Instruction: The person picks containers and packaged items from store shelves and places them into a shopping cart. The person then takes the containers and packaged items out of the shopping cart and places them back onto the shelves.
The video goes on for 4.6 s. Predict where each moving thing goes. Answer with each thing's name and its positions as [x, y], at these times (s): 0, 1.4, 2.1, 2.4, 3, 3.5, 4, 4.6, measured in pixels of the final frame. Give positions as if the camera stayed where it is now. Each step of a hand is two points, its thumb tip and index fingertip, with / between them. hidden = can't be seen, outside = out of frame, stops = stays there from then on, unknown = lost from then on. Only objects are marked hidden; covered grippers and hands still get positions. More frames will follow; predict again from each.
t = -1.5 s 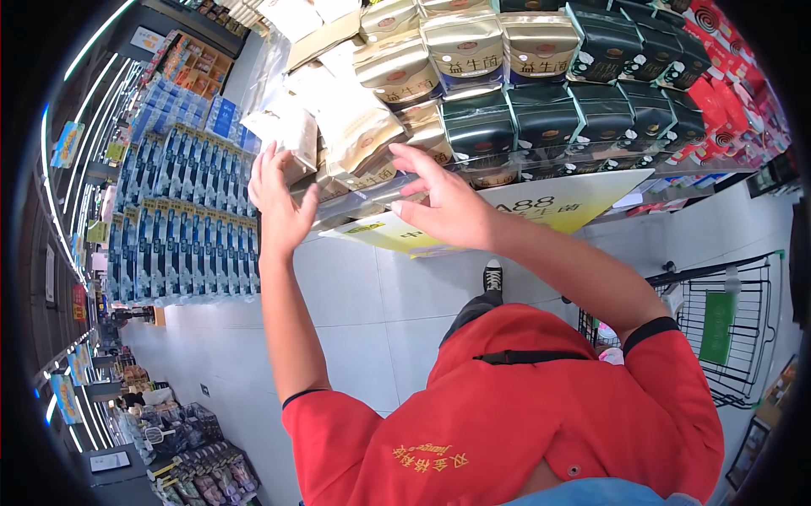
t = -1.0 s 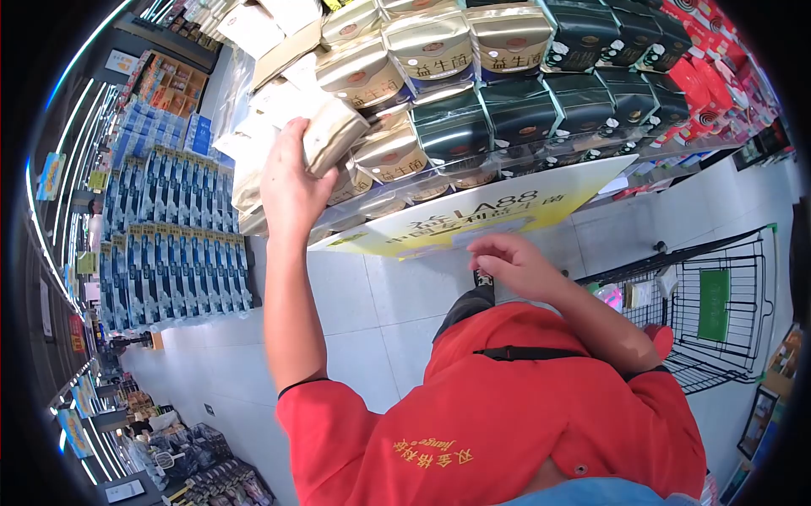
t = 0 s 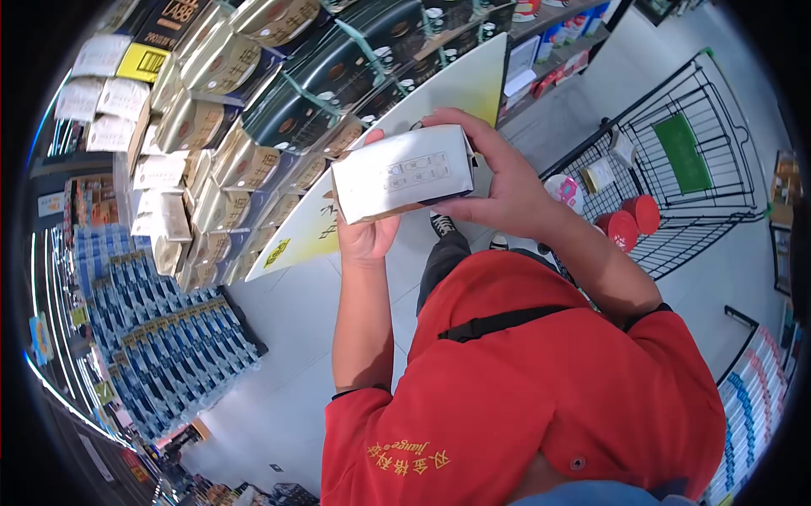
gold and white soft pack: [403, 173] [611, 210] hidden hidden hidden hidden hidden hidden
gold and white soft pack: hidden hidden [191, 127] [312, 131] [511, 156] [522, 155] [546, 155] [603, 201]
left hand: [384, 201]/[364, 138] [284, 146]/[265, 112] [197, 151]/[168, 142] [318, 171]/[256, 126] [503, 206]/[468, 101] [540, 160]/[496, 100] [538, 183]/[504, 123] [270, 200]/[242, 174]
right hand: [443, 208]/[436, 113] [630, 212]/[614, 209] [624, 196]/[617, 193] [610, 163]/[603, 150] [544, 140]/[526, 111] [554, 146]/[517, 156] [587, 158]/[559, 155] [616, 205]/[608, 201]

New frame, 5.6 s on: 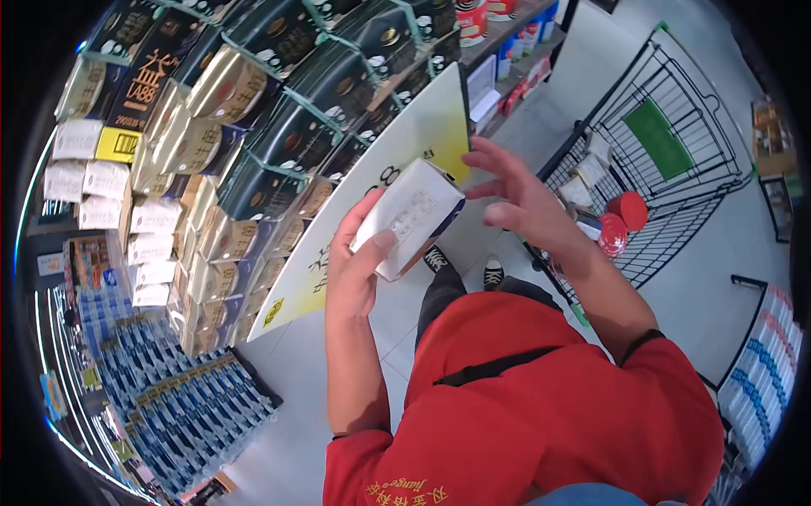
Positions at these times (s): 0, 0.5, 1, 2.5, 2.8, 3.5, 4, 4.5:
gold and white soft pack: [409, 218] [468, 203] [465, 209] [520, 203] [584, 219] [574, 232] stops
gold and white soft pack: [196, 143] [196, 143] [196, 143] [196, 143] [196, 143] [180, 129] [173, 172] [382, 207]
left hand: [388, 235]/[381, 192] [381, 199]/[440, 189] [462, 245]/[418, 179] [482, 191]/[472, 162] [417, 233]/[407, 196] [193, 139]/[160, 119] [183, 196]/[149, 190] [391, 248]/[328, 202]
right hand: [485, 203]/[476, 147] [498, 192]/[489, 145] [496, 238]/[492, 161] [555, 195]/[527, 197] [598, 216]/[594, 218] [585, 233]/[582, 234] [594, 226]/[597, 223] [500, 216]/[499, 137]

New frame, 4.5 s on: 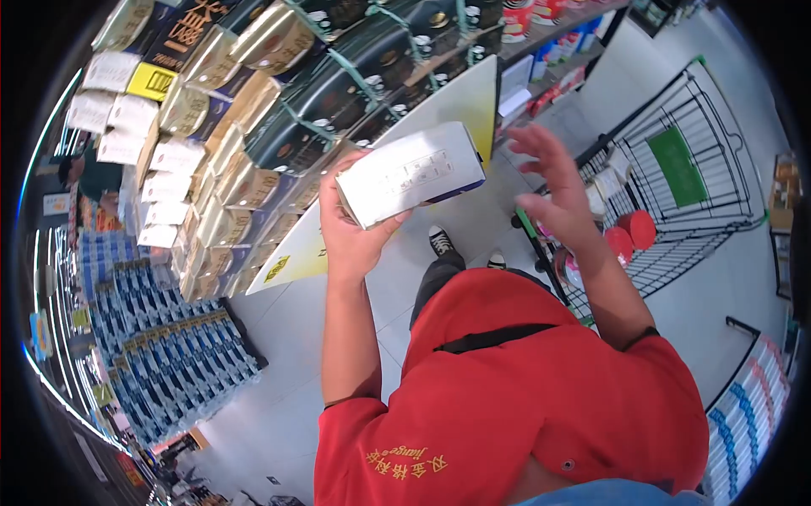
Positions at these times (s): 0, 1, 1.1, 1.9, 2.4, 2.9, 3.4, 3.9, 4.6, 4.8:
gold and white soft pack: [409, 173] [514, 215] [523, 218] [610, 226] [633, 201] stops
gold and white soft pack: [276, 38] [276, 38] [276, 38] [285, 39] [244, 83] [560, 166] [572, 186] [613, 198] [623, 239] [634, 205]
left hand: [412, 212]/[360, 160] [502, 225]/[485, 173] [508, 243]/[494, 186] [283, 44]/[255, 12] [266, 92]/[220, 87] [523, 195]/[513, 135] [556, 193]/[537, 134] [553, 204]/[553, 160] outside outside
right hand: [519, 200]/[529, 128] [542, 199]/[509, 206] [552, 204]/[524, 203] [622, 236]/[611, 231] [622, 233]/[613, 229] [566, 208]/[597, 134] [578, 184]/[548, 186] [599, 198]/[574, 184] [625, 254]/[610, 248] [621, 250]/[607, 248]

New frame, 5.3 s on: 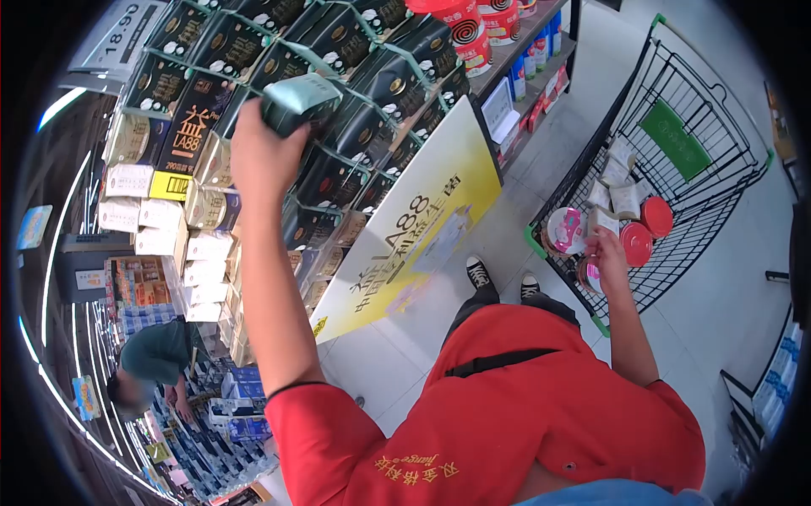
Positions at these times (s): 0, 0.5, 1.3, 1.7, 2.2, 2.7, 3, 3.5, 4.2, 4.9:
dark green and mint soft pack: [299, 104] [479, 210] [521, 238] [598, 231] [645, 245] stops
dark green and mint soft pack: [338, 40] [338, 40] [338, 40] [338, 40] [337, 36] [324, 48] [429, 116] [496, 189] [586, 221] [622, 230]
left hand: [305, 125]/[264, 104] [480, 251]/[437, 203] [519, 260]/[495, 192] [445, 176]/[433, 131] [338, 33]/[312, 17] [323, 64]/[290, 48] [422, 162]/[392, 102] [488, 226]/[458, 162] [472, 150]/[465, 112] [389, 8]/outside
right hand: [602, 232]/[594, 227] [521, 240]/[519, 165] [566, 215]/[527, 224] [620, 224]/[608, 220] [633, 251]/[621, 249] [617, 237]/[606, 233] [556, 221]/[566, 162] [519, 227]/[534, 140] [611, 217]/[595, 217] [626, 264]/[616, 266]

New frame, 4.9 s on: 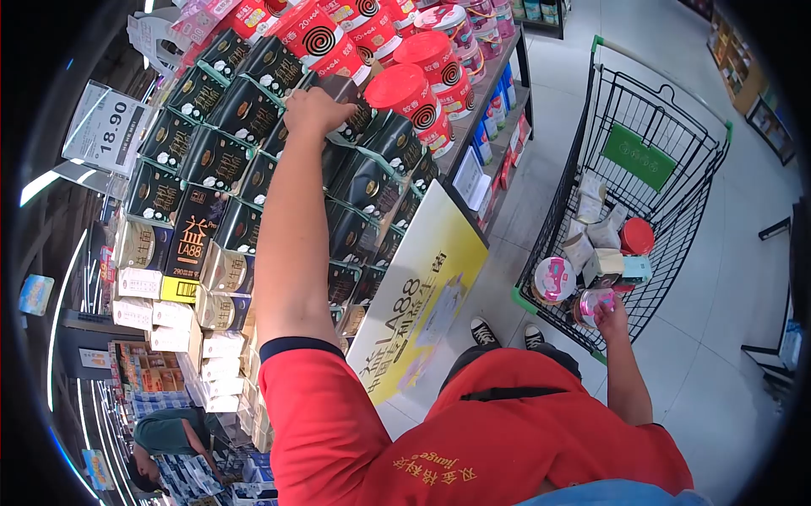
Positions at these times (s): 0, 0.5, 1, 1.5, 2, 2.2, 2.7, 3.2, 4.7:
dark green and mint soft pack: [342, 105] [387, 155] [502, 278] [543, 284] [579, 293] [579, 297] [583, 302] [554, 113] [554, 113]
left hand: [352, 111]/[314, 97] [394, 200]/[341, 154] [489, 305]/[444, 246] [508, 318]/[491, 282] [451, 358]/[436, 343] [438, 379]/[436, 379] [440, 407]/[439, 410] [440, 394]/[440, 397] [466, 441]/[466, 439]
right hand: [615, 294]/[606, 298] [578, 268]/[575, 252] [528, 290]/[530, 229] [565, 271]/[546, 273] [591, 281]/[584, 287] [592, 287]/[582, 293] [588, 317]/[594, 306] [583, 358]/[596, 358] [566, 326]/[569, 317]

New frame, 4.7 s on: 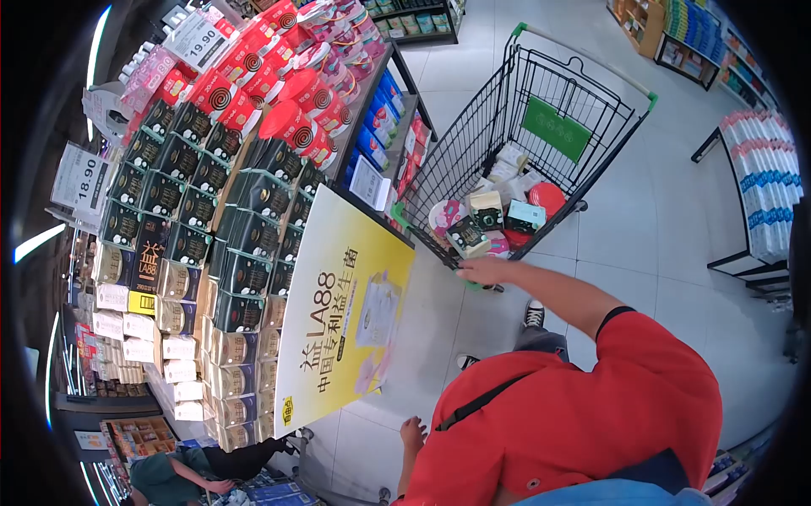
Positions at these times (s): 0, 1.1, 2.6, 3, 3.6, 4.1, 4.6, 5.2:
red mosquito coil tub: [545, 199] [545, 199] [545, 199] [545, 199] [514, 154] [523, 121] [438, 64] [280, 106]
left hand: [415, 415]/[417, 416] [477, 197]/[456, 181] [447, 107]/[437, 109] [445, 104]/[437, 104] [446, 104]/[438, 103] [447, 106]/[439, 103] [401, 44]/[396, 59] [278, 95]/[265, 112]
right hand: [461, 272]/[468, 267] [556, 186]/[566, 186] [502, 107]/[513, 113] [496, 93]/[506, 102] [501, 136]/[516, 120] [512, 83]/[527, 94] [429, 36]/[428, 34] [287, 68]/[258, 55]

